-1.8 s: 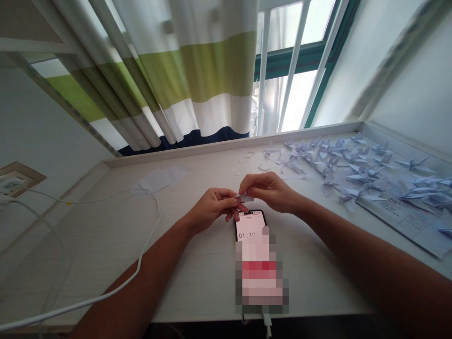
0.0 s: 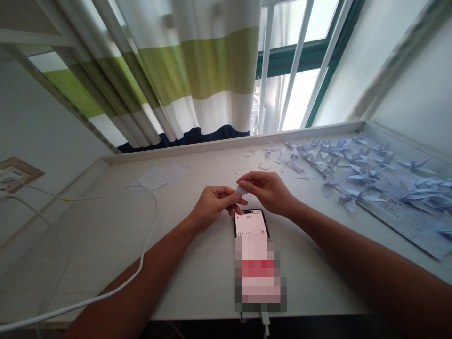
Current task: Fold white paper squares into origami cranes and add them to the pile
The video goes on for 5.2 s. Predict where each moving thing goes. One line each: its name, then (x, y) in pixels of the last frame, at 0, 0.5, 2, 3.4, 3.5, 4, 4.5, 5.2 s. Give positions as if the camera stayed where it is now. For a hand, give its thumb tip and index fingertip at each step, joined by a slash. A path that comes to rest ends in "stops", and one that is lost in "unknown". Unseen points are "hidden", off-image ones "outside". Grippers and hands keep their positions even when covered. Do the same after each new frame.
small folded white paper: (241, 190) (241, 186) (235, 181) (234, 186) (235, 188) stops
left hand: (244, 193)/(242, 199) (243, 188)/(244, 194) (244, 187)/(243, 193) (236, 184)/(231, 178) (236, 184)/(235, 180) (237, 185)/(236, 183) (237, 185)/(234, 177) (235, 185)/(234, 181)

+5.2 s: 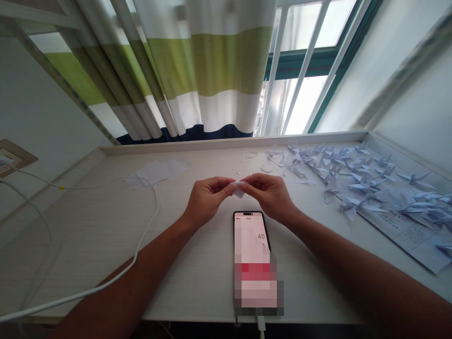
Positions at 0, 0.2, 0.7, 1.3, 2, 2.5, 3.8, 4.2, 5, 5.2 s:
left hand: (238, 186)/(237, 182) (240, 187)/(238, 186) (240, 188)/(237, 188) (240, 186)/(239, 187) (233, 189)/(236, 179) (235, 188)/(239, 177) (232, 189)/(240, 183) (236, 191)/(242, 185) (235, 194)/(233, 189) (235, 194)/(232, 191)
right hand: (238, 186)/(240, 185) (238, 186)/(240, 188) (237, 186)/(238, 188) (240, 184)/(241, 183) (245, 195)/(234, 195) (242, 191)/(238, 192) (241, 186)/(237, 186) (243, 188)/(238, 190) (240, 193)/(242, 193) (245, 194)/(235, 197)

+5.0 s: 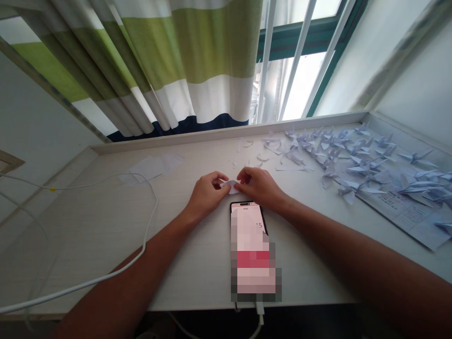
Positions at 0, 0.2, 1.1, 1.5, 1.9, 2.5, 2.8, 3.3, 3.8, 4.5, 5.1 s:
small folded white paper: (232, 186) (231, 185) (232, 185) (231, 186) (233, 182) (233, 183) (234, 182) (235, 184) (235, 186) (236, 186) (239, 177)
left hand: (231, 185)/(229, 180) (231, 185)/(228, 182) (222, 189)/(234, 184) (225, 187)/(229, 189) (228, 188)/(231, 188) (226, 184)/(230, 180) (227, 186)/(235, 189) (233, 191)/(236, 193) (235, 189)/(235, 192) (234, 184)/(231, 188) (234, 174)/(235, 173)
right hand: (236, 184)/(238, 183) (241, 184)/(231, 188) (242, 191)/(233, 193) (239, 191)/(235, 192) (239, 190)/(237, 193) (236, 184)/(237, 188) (238, 187)/(238, 189) (239, 189)/(237, 192) (238, 190)/(242, 192) (238, 189)/(238, 184) (234, 184)/(233, 179)

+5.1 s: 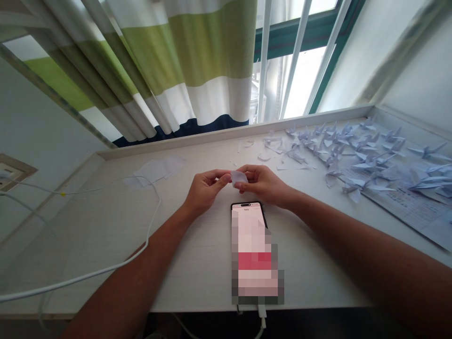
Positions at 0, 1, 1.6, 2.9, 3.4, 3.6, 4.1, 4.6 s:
small folded white paper: (239, 178) (234, 175) (232, 177) (234, 185) (230, 182) (229, 189) stops
left hand: (233, 175)/(234, 174) (228, 172)/(225, 175) (235, 178)/(222, 166) (239, 181)/(236, 177) (232, 185)/(231, 171) (233, 191)/(233, 177) (236, 195)/(235, 181) (234, 186)/(236, 179)
right hand: (233, 185)/(233, 180) (235, 182)/(232, 170) (232, 183)/(229, 169) (237, 179)/(241, 181) (238, 187)/(227, 187) (236, 194)/(231, 195) (235, 199)/(230, 200) (236, 188)/(236, 192)

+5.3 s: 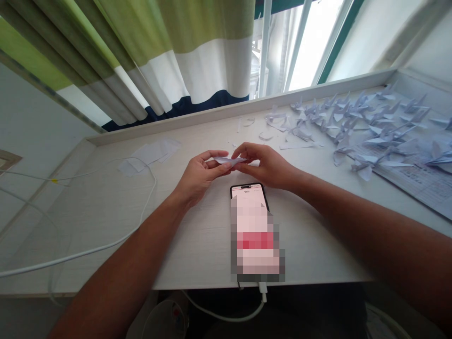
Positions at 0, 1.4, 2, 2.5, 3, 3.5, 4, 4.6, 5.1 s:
small folded white paper: (230, 162) (231, 160) (233, 160) (237, 163) (235, 166) (230, 156) (228, 164) (228, 153) (220, 149)
left hand: (234, 165)/(230, 153) (238, 166)/(229, 152) (241, 161)/(232, 161) (247, 164)/(237, 164) (246, 163)/(237, 166) (234, 154)/(230, 158) (232, 153)/(228, 153) (225, 154)/(218, 148) (227, 149)/(232, 147)
right hand: (234, 165)/(233, 161) (234, 161)/(235, 158) (233, 156)/(234, 155) (233, 156)/(232, 161) (231, 151)/(234, 161) (232, 148)/(232, 161) (227, 163)/(232, 169) (235, 156)/(231, 159) (231, 161)/(227, 158)

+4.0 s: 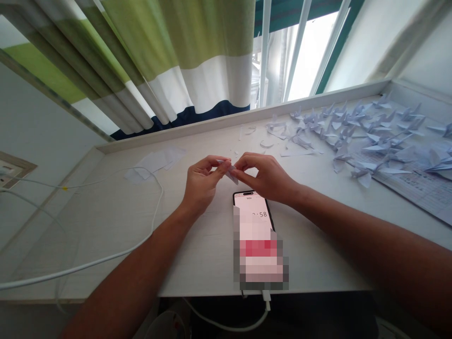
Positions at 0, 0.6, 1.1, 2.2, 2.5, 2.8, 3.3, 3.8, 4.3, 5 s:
small folded white paper: (230, 172) (231, 162) (222, 158) (233, 168) stops
left hand: (234, 162)/(230, 162) (228, 164)/(221, 158) (230, 158)/(234, 156) (239, 169)/(240, 159) (236, 166)/(232, 157) (238, 173)/(231, 163) (235, 165)/(227, 156) (235, 165)/(233, 158) (237, 166)/(232, 155) (237, 165)/(232, 163)
right hand: (230, 171)/(234, 177) (237, 165)/(233, 168) (233, 169)/(229, 167) (237, 165)/(235, 165) (236, 165)/(234, 163) (235, 166)/(235, 164) (233, 166)/(231, 157) (232, 169)/(226, 158) (232, 170)/(226, 161) (233, 168)/(231, 168)

